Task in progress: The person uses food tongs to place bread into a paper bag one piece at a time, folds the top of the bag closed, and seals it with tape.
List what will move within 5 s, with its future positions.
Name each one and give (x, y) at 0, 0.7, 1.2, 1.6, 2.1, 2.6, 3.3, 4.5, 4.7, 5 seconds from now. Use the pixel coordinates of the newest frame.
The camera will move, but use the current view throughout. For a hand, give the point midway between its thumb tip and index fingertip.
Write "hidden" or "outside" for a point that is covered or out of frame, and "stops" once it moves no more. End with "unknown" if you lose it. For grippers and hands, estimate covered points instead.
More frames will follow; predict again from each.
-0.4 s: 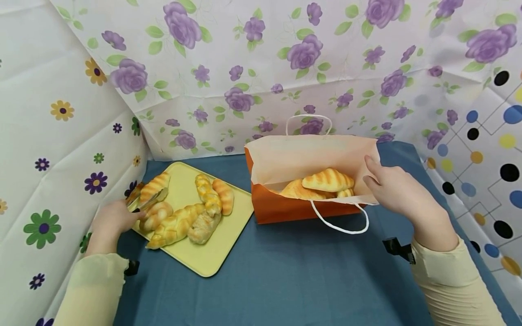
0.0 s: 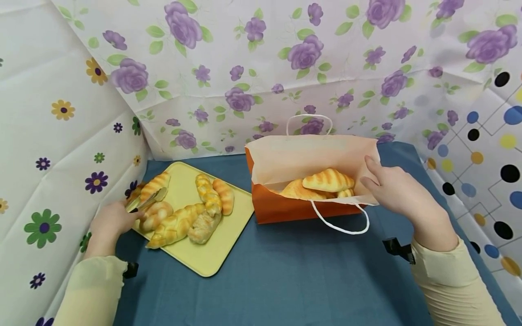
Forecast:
metal food tongs: (143, 200) (140, 194) (143, 186) (151, 180) (165, 170) (177, 165) (217, 164) (266, 170) (265, 170) (272, 169)
orange-striped croissant: (153, 187) (153, 179) (156, 171) (167, 160) (186, 146) (204, 138) (256, 140) (297, 162) stops
left hand: (135, 206) (134, 199) (137, 192) (146, 185) (157, 177) (169, 173) (208, 172) (253, 173) (254, 173) (259, 169)

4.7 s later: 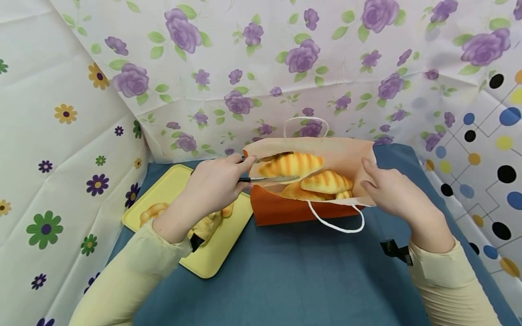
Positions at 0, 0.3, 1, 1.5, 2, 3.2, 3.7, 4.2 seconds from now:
metal food tongs: (263, 171) (270, 170) (273, 179) (271, 181) (271, 180) (266, 164) (256, 165) (247, 183)
orange-striped croissant: (292, 165) (295, 163) (288, 176) (283, 180) stops
left hand: (252, 175) (257, 171) (253, 175) (251, 179) (250, 177) (255, 165) (248, 168) (240, 192)

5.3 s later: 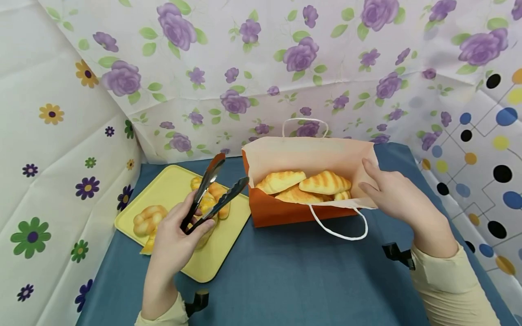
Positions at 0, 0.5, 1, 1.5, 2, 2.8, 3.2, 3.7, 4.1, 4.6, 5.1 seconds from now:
metal food tongs: (210, 195) (182, 210) (161, 221) (126, 221) (126, 228) (133, 226) stops
left hand: (206, 203) (178, 215) (155, 226) (117, 223) (119, 233) (123, 233) (122, 228) (121, 235) (119, 235) (123, 237) (122, 232)

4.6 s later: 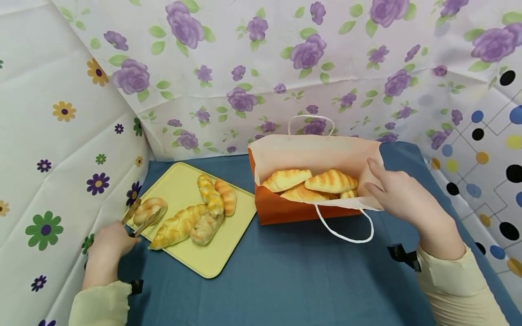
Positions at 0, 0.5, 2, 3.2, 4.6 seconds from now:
metal food tongs: (138, 221) (138, 220) (149, 201) (167, 200) (166, 192)
round knotted bread roll: (150, 212) (150, 211) (165, 189) (182, 187) (190, 173)
left hand: (132, 232) (131, 228) (143, 208) (157, 207) (161, 198)

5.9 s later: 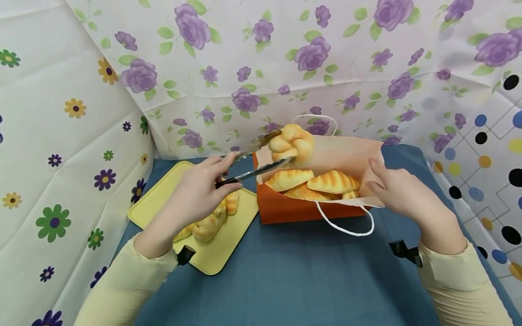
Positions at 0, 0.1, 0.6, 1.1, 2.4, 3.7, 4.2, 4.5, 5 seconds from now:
metal food tongs: (253, 165) (265, 164) (304, 169) (322, 174) (328, 182) (322, 151) (304, 151) (293, 154) (250, 160)
round knotted bread roll: (291, 145) (305, 150) (341, 169) (348, 178) (349, 183) stops
left hand: (239, 169) (250, 169) (287, 172) (306, 172) (311, 176) (305, 153) (288, 153) (276, 158) (238, 167)
right hand: (362, 171) (363, 170) (368, 167) (371, 166) (372, 166) (370, 167) (368, 168) stops

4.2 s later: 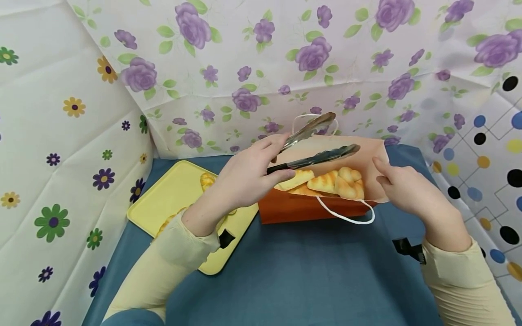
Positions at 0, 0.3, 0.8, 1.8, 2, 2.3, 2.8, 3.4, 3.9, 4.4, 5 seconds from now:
metal food tongs: (306, 151) (294, 154) (251, 160) (177, 198) (175, 208) (176, 209) (188, 205) (202, 197) (200, 195) (194, 190) (189, 180)
small yellow twisted bread: (207, 181) (207, 181) (207, 181) (207, 181) (207, 181) (207, 181) (207, 181) (207, 181) (225, 181) (219, 171) (214, 157)
left hand: (290, 153) (277, 158) (240, 167) (172, 203) (170, 212) (170, 213) (191, 216) (200, 208) (201, 207) (197, 198) (187, 182)

